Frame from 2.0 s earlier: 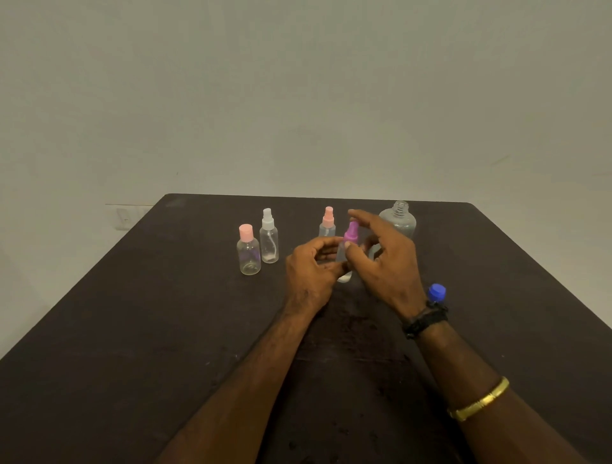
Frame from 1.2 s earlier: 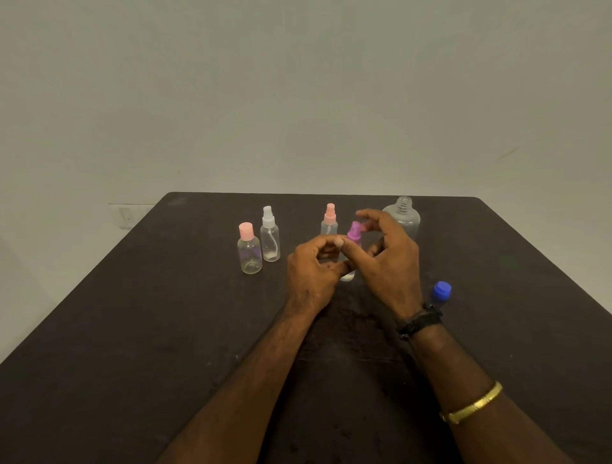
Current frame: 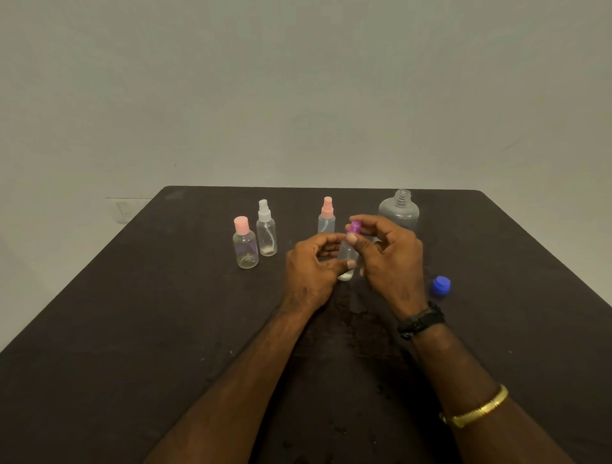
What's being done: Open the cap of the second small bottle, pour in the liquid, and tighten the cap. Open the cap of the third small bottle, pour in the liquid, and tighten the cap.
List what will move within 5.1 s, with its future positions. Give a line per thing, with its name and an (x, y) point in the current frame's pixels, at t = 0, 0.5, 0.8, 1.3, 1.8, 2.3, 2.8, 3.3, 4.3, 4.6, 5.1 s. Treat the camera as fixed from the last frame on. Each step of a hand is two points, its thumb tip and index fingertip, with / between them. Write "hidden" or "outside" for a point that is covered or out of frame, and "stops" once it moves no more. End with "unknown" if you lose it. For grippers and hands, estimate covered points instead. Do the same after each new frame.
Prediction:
small spray bottle with purple cap: (348, 252) (343, 248) (311, 236) (309, 237) (316, 226) stops
small clear bottle: (267, 236) (267, 236) (267, 236) (267, 236) (267, 236) (285, 244) (303, 252) (321, 260) (346, 262) (344, 262) (349, 262)
white spray cap with tube: (264, 209) (264, 209) (264, 209) (264, 209) (264, 209) (273, 216) (274, 219) (315, 231) (356, 230) stops
left hand: (355, 261)/(344, 236) (350, 257)/(335, 235) (319, 241)/(300, 225) (314, 239)/(296, 225) (283, 211)/(273, 196) (276, 214)/(269, 194) (276, 216)/(263, 185) (313, 216)/(298, 184) (357, 263)/(349, 228) stops
right hand: (351, 233)/(354, 218) (348, 232)/(363, 208) (342, 237)/(349, 221) (336, 244)/(342, 229) (336, 245)/(342, 228) (334, 244)/(340, 226) (334, 244)/(340, 227) (329, 247)/(339, 225) (345, 238)/(355, 226) (349, 238)/(352, 224) (350, 239)/(364, 208)

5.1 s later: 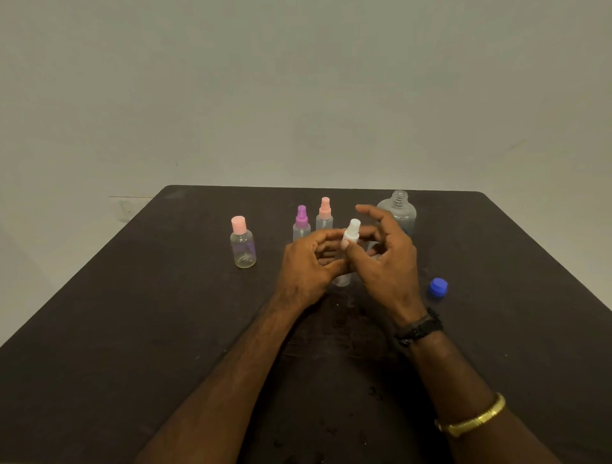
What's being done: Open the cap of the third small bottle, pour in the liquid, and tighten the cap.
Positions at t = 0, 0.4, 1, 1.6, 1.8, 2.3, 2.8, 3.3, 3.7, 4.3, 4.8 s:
small clear bottle: (343, 263) (345, 263) (344, 264) (346, 263) (346, 262) (338, 258) (334, 250) (339, 256) (343, 257) (345, 249) (350, 249)
white spray cap with tube: (353, 230) (352, 228) (350, 230) (353, 229) (359, 222) (390, 205) (376, 227) (361, 264) (358, 273) (353, 284) (353, 284)
large clear bottle with blue label: (399, 215) (399, 215) (399, 215) (399, 215) (399, 215) (399, 215) (399, 215) (399, 215) (399, 215) (399, 215) (395, 231)
left hand: (354, 262)/(343, 230) (351, 262)/(341, 233) (350, 263)/(340, 238) (353, 259)/(344, 235) (352, 262)/(345, 238) (343, 260)/(335, 235) (341, 246)/(326, 225) (346, 259)/(336, 233) (345, 270)/(337, 234) (350, 261)/(338, 236) (356, 260)/(343, 232)
right hand: (346, 239)/(360, 209) (344, 236)/(367, 207) (346, 239)/(358, 209) (347, 239)/(360, 206) (357, 231)/(364, 201) (387, 211)/(402, 186) (371, 228)/(374, 213) (353, 259)/(356, 255) (352, 269)/(358, 263) (386, 226)/(413, 209) (372, 235)/(413, 200)

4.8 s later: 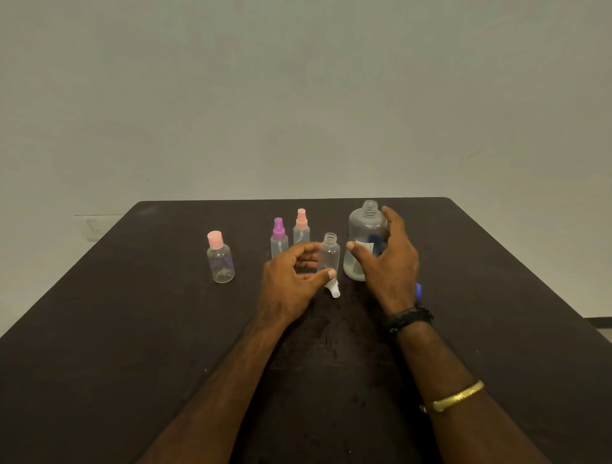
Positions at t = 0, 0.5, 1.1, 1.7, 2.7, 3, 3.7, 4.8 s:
small clear bottle: (328, 258) (336, 254) (341, 257) (342, 258) stops
large clear bottle with blue label: (366, 241) (363, 226) (373, 223) (377, 220) (387, 213) (389, 211) stops
left hand: (334, 268)/(320, 242) (336, 263)/(328, 236) (341, 264)/(331, 234) (340, 267)/(334, 235) stops
right hand: (349, 243)/(385, 208) (358, 239)/(383, 199) (381, 239)/(384, 193) (385, 229)/(383, 194) (399, 228)/(384, 189) (400, 227)/(386, 186) stops

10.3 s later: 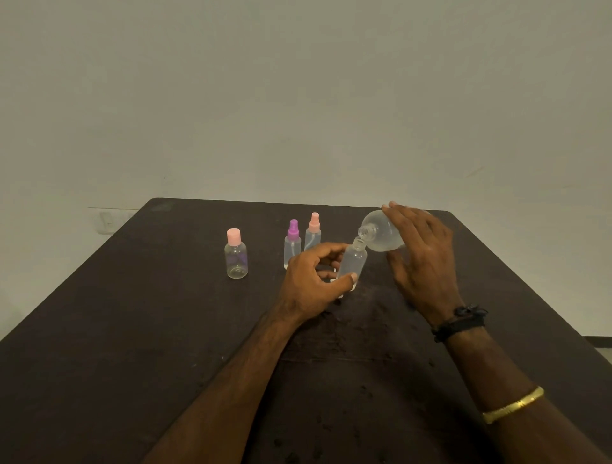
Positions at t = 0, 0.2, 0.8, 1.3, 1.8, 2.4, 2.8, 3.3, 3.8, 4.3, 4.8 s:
small clear bottle: (353, 264) (350, 260) (333, 253) (331, 253) (327, 249) (319, 246) (318, 248) (312, 248) (314, 250) (329, 257) (330, 260)
white spray cap with tube: (340, 296) (340, 296) (340, 296) (340, 296) (340, 296) (336, 281) (343, 279) (374, 249) (374, 249) (354, 234) (340, 237)
large clear bottle with blue label: (391, 231) (384, 234) (366, 247) stops
left hand: (353, 272)/(344, 243) (350, 269)/(343, 242) (339, 262)/(327, 237) (337, 261)/(324, 239) (333, 258)/(318, 236) (327, 255)/(312, 233) (324, 255)/(310, 236) (320, 254)/(302, 235) (321, 258)/(306, 238) (333, 266)/(321, 242) (338, 266)/(325, 243)
right hand: (391, 247)/(390, 209) (377, 255)/(390, 210) (353, 251)/(385, 217) (353, 251)/(387, 220) (350, 249)/(389, 217) (326, 276)/(341, 274) (334, 274)/(345, 269) (372, 252)/(374, 238) (375, 252)/(375, 238) (357, 240)/(357, 224) (346, 244)/(346, 211)

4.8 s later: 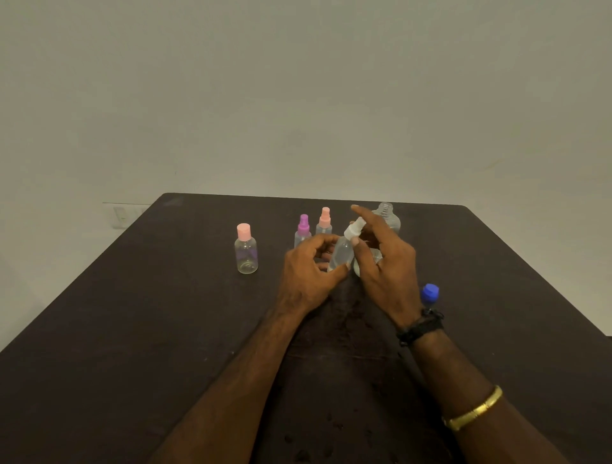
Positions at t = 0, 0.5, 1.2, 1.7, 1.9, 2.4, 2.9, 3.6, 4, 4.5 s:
small clear bottle: (341, 255) (346, 259) (349, 261) (350, 263) (352, 260) (353, 261) (353, 262) (355, 263) (355, 264) (352, 260)
white spray cap with tube: (355, 229) (359, 232) (363, 234) (368, 237) (365, 234) (365, 235) (365, 236) (366, 236) (370, 237) (364, 235)
left hand: (350, 260)/(336, 237) (352, 264)/(342, 239) (357, 268)/(347, 243) (358, 270)/(349, 245) (357, 268)/(347, 243) (359, 269)/(349, 244) (359, 269)/(348, 245) (361, 269)/(350, 242) (362, 271)/(351, 243) (360, 266)/(347, 241)
right hand: (358, 238)/(358, 205) (348, 241)/(366, 224) (357, 243)/(371, 220) (359, 242)/(367, 221) (363, 240)/(366, 215) (364, 242)/(370, 218) (366, 241)/(370, 221) (357, 240)/(371, 223) (358, 239)/(374, 225) (364, 247)/(370, 222)

